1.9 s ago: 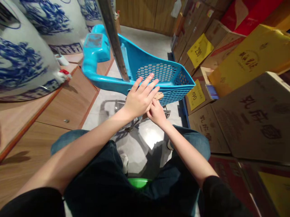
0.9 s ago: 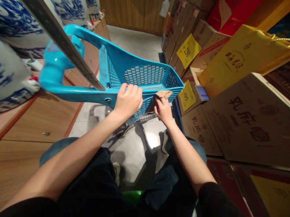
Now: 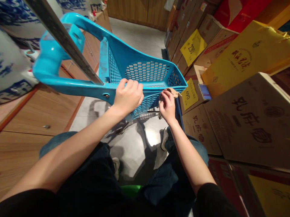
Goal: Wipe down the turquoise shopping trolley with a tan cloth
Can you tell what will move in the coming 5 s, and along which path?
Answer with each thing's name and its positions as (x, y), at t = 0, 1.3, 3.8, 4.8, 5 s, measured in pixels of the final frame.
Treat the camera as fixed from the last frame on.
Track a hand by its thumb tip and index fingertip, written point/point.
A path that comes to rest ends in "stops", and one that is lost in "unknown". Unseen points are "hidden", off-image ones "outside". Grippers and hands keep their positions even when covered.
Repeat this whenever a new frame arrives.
tan cloth: (172, 93) (179, 90) (170, 98) (181, 91) (167, 90)
left hand: (141, 93)/(143, 92) (137, 88)/(138, 90) stops
right hand: (164, 101)/(162, 92) (170, 99)/(168, 90) (170, 98)/(171, 96) (171, 92)/(168, 89) (161, 95)/(156, 90)

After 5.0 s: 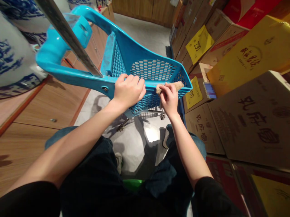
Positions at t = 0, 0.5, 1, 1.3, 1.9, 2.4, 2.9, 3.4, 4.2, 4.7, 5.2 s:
tan cloth: (171, 87) (173, 89) (172, 89) (186, 91) (178, 94) (172, 95) (176, 95) (173, 96) (163, 100) (165, 105) (182, 96)
left hand: (143, 87)/(143, 88) (140, 89)/(141, 89) (140, 81)/(138, 84) (140, 80)/(139, 83) (137, 81)/(137, 85) (135, 81)/(134, 86) (134, 80)/(133, 84) (133, 81)/(133, 86) (134, 80)/(135, 84) (136, 82)/(136, 84) (154, 95)/(155, 89)
right hand: (165, 92)/(161, 87) (163, 92)/(159, 86) (166, 95)/(165, 88) (180, 93)/(178, 89) (178, 98)/(176, 93) (172, 97)/(172, 96) (177, 96)/(174, 94) (175, 98)/(173, 97) (163, 101)/(158, 98) (167, 105)/(164, 102) (186, 98)/(186, 90)

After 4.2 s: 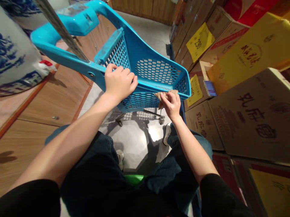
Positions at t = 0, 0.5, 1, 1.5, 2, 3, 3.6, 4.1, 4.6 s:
turquoise shopping trolley: (132, 64) (133, 66) (134, 66) (138, 66) (141, 65) (151, 64) stops
tan cloth: (164, 97) (166, 102) (183, 93) (173, 98) (180, 99) (168, 102) (167, 102) (169, 101) (170, 100)
left hand: (136, 77)/(137, 81) (138, 79)/(138, 81) (155, 92)/(156, 86) (158, 96)/(160, 90) (144, 80)/(144, 82) (156, 95)/(150, 97) stops
right hand: (164, 99)/(160, 96) (168, 102)/(165, 100) (187, 95)/(187, 87) (178, 94)/(177, 96) (182, 100)/(179, 95) (171, 100)/(169, 96) (172, 101)/(171, 98) (174, 99)/(174, 96) (174, 97)/(174, 96)

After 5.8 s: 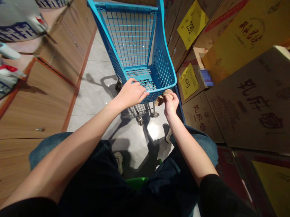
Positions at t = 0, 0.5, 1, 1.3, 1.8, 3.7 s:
tan cloth: (163, 97) (156, 100) (157, 100) (152, 100) (148, 104) hidden
left hand: (148, 93)/(142, 95) (147, 93)/(144, 95) (142, 93)/(143, 92) (140, 95)/(141, 94) (140, 95)/(143, 95) (143, 94)/(146, 94)
right hand: (165, 95)/(167, 95) (160, 98)/(163, 96) (158, 97)/(160, 97) (157, 97)/(160, 95) (149, 100)/(152, 100) unknown

